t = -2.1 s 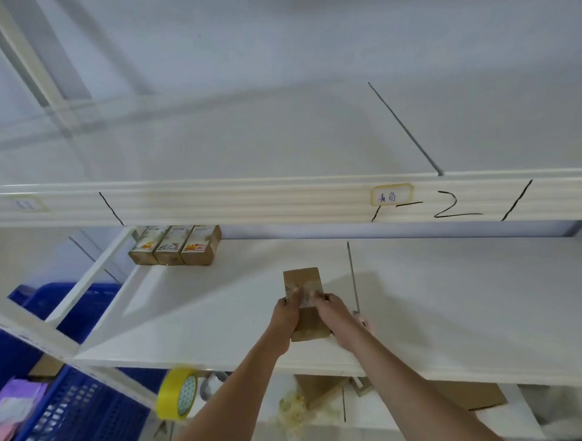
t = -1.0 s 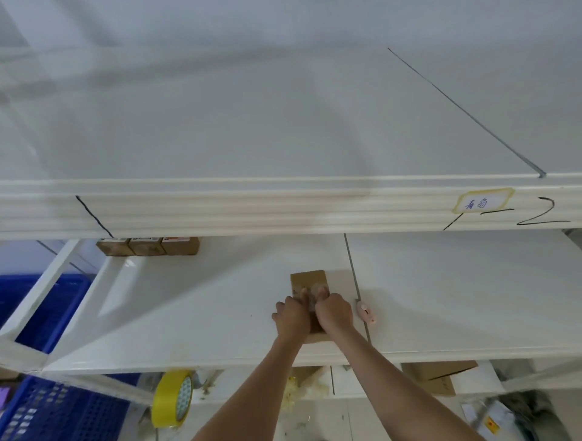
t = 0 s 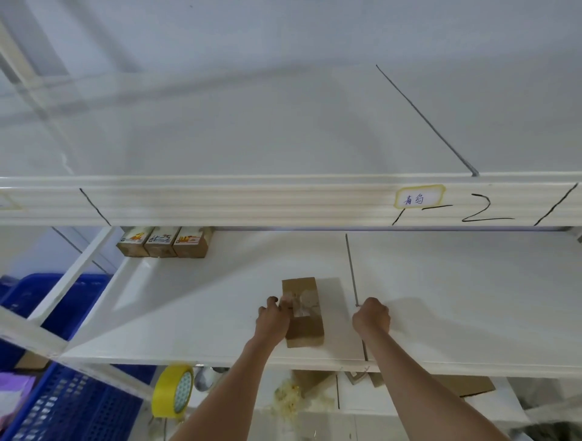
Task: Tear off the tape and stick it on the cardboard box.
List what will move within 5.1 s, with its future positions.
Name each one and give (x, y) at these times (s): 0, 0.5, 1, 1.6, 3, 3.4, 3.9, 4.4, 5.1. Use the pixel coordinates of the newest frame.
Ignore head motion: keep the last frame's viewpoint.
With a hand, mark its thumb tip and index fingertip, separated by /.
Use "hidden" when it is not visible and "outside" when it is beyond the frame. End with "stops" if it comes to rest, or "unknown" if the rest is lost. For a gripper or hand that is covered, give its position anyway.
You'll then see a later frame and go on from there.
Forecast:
yellow tape roll: (173, 391) (173, 391) (157, 397) (160, 401) outside outside outside outside outside
small pink cutter: (325, 294) (267, 279) (187, 337) (201, 340) (190, 349) (188, 355) (170, 378) (167, 392) (159, 400)
left hand: (281, 296)/(277, 299) (148, 324)/(154, 328) (164, 366)/(160, 368) (173, 366)/(171, 370) (164, 410)/(161, 415) (164, 411)/(163, 413) (161, 411)/(156, 415) (149, 420)/(148, 427) (149, 419)/(145, 423)
right hand: (362, 312)/(363, 310) (264, 280)/(267, 277) (183, 339)/(180, 342) (197, 342)/(193, 349) (180, 351)/(179, 358) (179, 363)/(174, 368) (166, 386)/(160, 396) (152, 399)/(152, 399) (152, 410)/(153, 422)

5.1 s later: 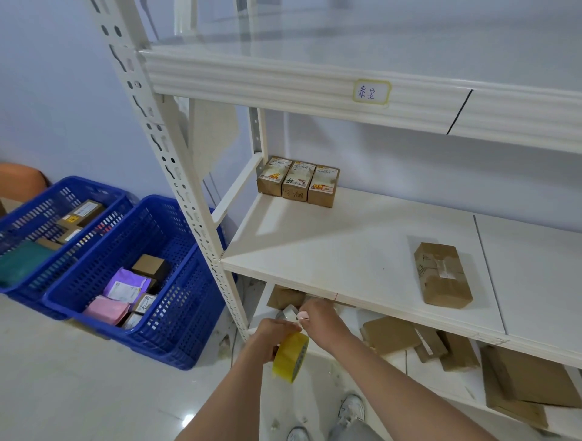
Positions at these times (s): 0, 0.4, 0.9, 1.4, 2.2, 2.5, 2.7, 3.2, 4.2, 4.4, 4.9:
yellow tape roll: (290, 356) (291, 357) (276, 360) (334, 314) (459, 297) (459, 290) (449, 285) (389, 277) (274, 284) (277, 293) (269, 299)
small pink cutter: (303, 316) (304, 318) (317, 317) (380, 283) (532, 318) (527, 307) (528, 313) stops
left hand: (304, 328)/(297, 330) (305, 328)/(296, 329) (285, 333)/(281, 334) (339, 287)/(340, 290) (462, 269)/(460, 269) (455, 262)/(458, 266) (446, 257)/(448, 263) (390, 253)/(391, 254) (277, 264)/(279, 259) (278, 275)/(278, 267) (276, 275)/(266, 277)
right hand: (306, 321)/(309, 330) (310, 321)/(311, 329) (318, 319)/(317, 320) (377, 285)/(373, 285) (539, 321)/(541, 334) (538, 309)/(542, 318) (505, 259)/(503, 274) (401, 251)/(395, 253) (290, 259)/(289, 265) (295, 266)/(291, 268) (293, 269)/(289, 274)

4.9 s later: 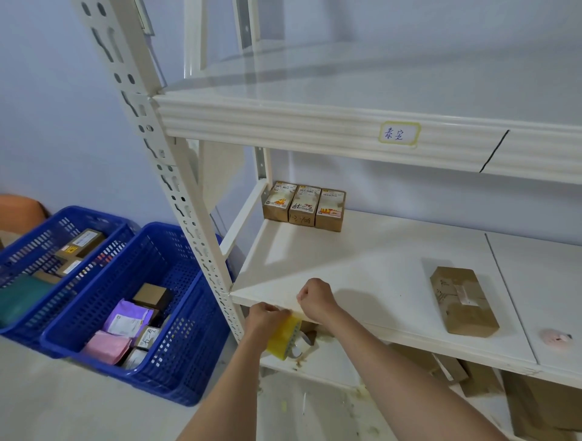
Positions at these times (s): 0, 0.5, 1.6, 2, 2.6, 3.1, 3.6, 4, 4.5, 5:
strip of clear tape: hidden hidden (336, 323) (334, 329) (336, 330) (334, 331) (336, 335) (343, 336) (349, 314) (403, 310)
left hand: (289, 308)/(279, 311) (288, 311)/(274, 314) (315, 313)/(320, 318) (329, 333)/(329, 327) (329, 338)/(332, 332) (331, 338)/(333, 335) (332, 344)/(329, 344) (341, 347)/(337, 348) (328, 296)/(339, 325) (381, 294)/(382, 294)
right hand: (307, 301)/(303, 306) (307, 301)/(302, 305) (347, 340)/(346, 339) (342, 339)/(339, 327) (341, 340)/(340, 325) (332, 337)/(333, 336) (334, 348)/(333, 345) (348, 344)/(347, 340) (352, 328)/(354, 327) (409, 318)/(417, 315)

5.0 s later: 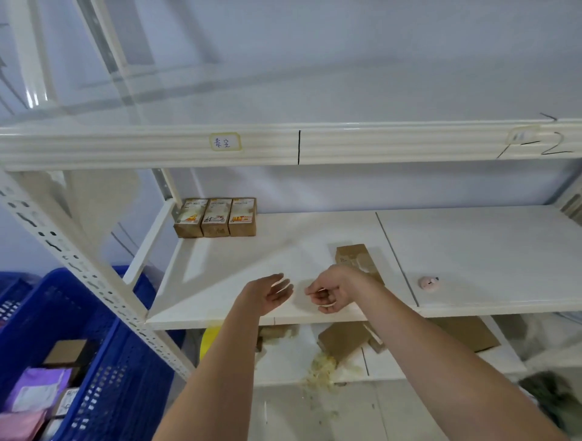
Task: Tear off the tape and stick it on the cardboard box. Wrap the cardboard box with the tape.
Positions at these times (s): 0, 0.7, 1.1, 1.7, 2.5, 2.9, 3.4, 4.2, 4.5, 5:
strip of clear tape: (302, 291) (365, 264) (365, 260) (361, 262) stops
left hand: (285, 282)/(287, 282) (344, 258)/(344, 263) (348, 257)/(343, 261) (343, 261)/(340, 262) (342, 263)/(334, 269) (339, 265)/(333, 270) (341, 270)/(335, 275) (343, 271)/(339, 272) (334, 273)/(338, 270) (346, 263)/(343, 261)
right hand: (308, 296)/(312, 292) (383, 271)/(379, 267) (388, 260)/(387, 258) (381, 258)/(381, 258) (379, 260)/(379, 262) (380, 262)/(381, 263) (378, 268)/(378, 270) (377, 275)/(379, 275) (384, 265)/(384, 268) (377, 257)/(376, 252)

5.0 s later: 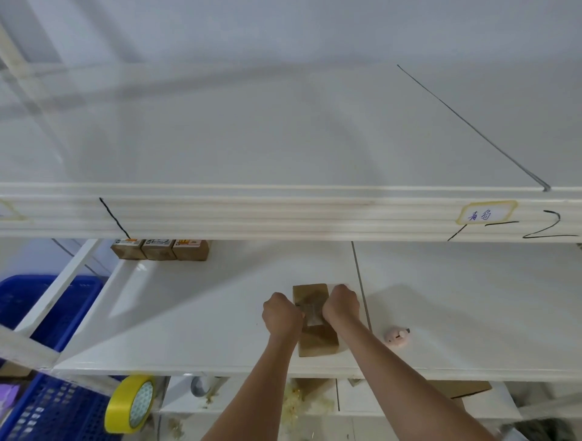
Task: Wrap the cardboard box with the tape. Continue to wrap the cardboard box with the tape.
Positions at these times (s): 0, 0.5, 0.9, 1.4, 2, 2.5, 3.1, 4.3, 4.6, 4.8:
yellow tape roll: (130, 404) (130, 404) (130, 404) (130, 404) (130, 404) (130, 404) (118, 414) (105, 391) (155, 358) (201, 342)
left hand: (296, 308)/(289, 308) (296, 310)/(294, 307) (298, 309)/(295, 308) (302, 310)/(293, 317) (237, 304)/(246, 318) (104, 359)/(109, 373) (133, 388)/(121, 398) (124, 348)/(117, 359) (177, 321)/(172, 323) (215, 314)/(214, 314)
right hand: (334, 302)/(336, 294) (325, 311)/(330, 306) (325, 309)/(331, 307) (328, 310)/(334, 310) (297, 295)/(294, 281) (166, 370)/(170, 369) (137, 381)/(137, 386) (136, 352)/(134, 355) (195, 326)/(196, 328) (240, 311)/(240, 313)

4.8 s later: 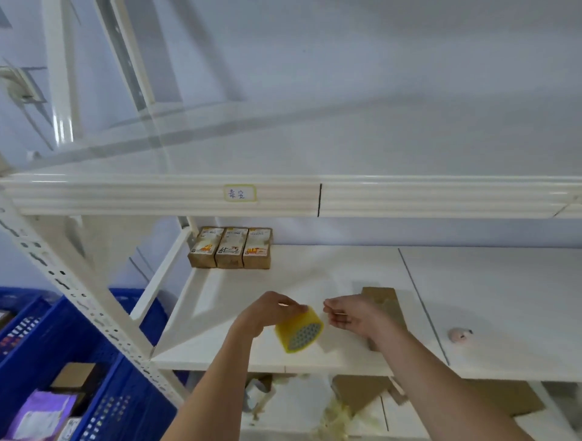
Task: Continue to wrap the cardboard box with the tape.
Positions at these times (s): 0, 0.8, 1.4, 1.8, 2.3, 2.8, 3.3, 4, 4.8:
yellow tape roll: (298, 329) (373, 311) (341, 307) (341, 307) (339, 314) (338, 314) stops
left hand: (308, 306)/(300, 309) (376, 296)/(359, 306) (357, 296)/(335, 296) (364, 296)/(339, 297) (359, 302)/(337, 300) (356, 301)/(335, 299) (356, 304)/(334, 300) stops
right hand: (325, 305)/(325, 307) (395, 292)/(397, 298) (407, 300)/(408, 303) (407, 306)/(408, 310) (406, 312)/(408, 318) (406, 313)/(406, 318) (401, 319)/(404, 325) (391, 309)/(394, 309) (363, 309)/(373, 304)

